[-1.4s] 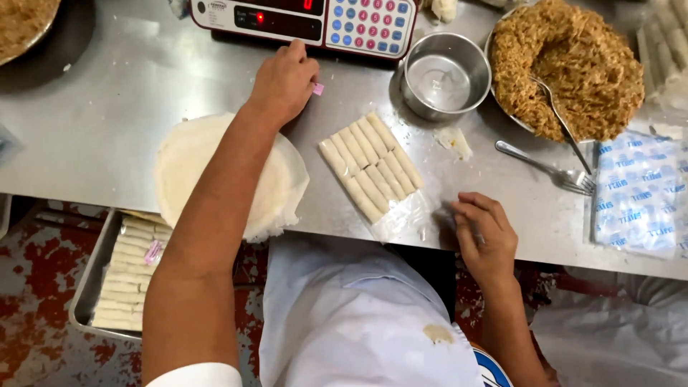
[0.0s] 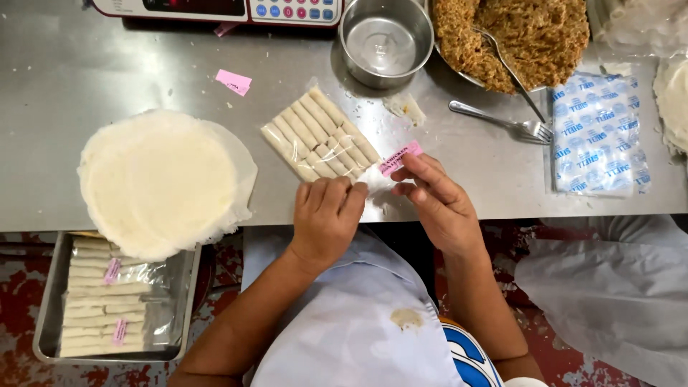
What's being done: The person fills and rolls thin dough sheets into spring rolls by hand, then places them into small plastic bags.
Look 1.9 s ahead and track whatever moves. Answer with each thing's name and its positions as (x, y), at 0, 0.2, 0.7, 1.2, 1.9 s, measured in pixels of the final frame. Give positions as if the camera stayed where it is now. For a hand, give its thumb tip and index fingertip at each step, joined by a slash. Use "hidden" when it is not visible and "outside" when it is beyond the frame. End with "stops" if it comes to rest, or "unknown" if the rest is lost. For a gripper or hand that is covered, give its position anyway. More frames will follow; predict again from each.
small pink printed label: (400, 159) (401, 167) (390, 180) (406, 193) (339, 149)
left hand: (361, 188)/(361, 188) (386, 211)/(380, 184) (374, 188)/(366, 188) (381, 206)/(371, 186) (355, 186)/(340, 149)
right hand: (417, 195)/(409, 158) (420, 203)/(411, 166) (434, 195)/(422, 175) (419, 217)/(404, 187) (350, 204)/(342, 150)

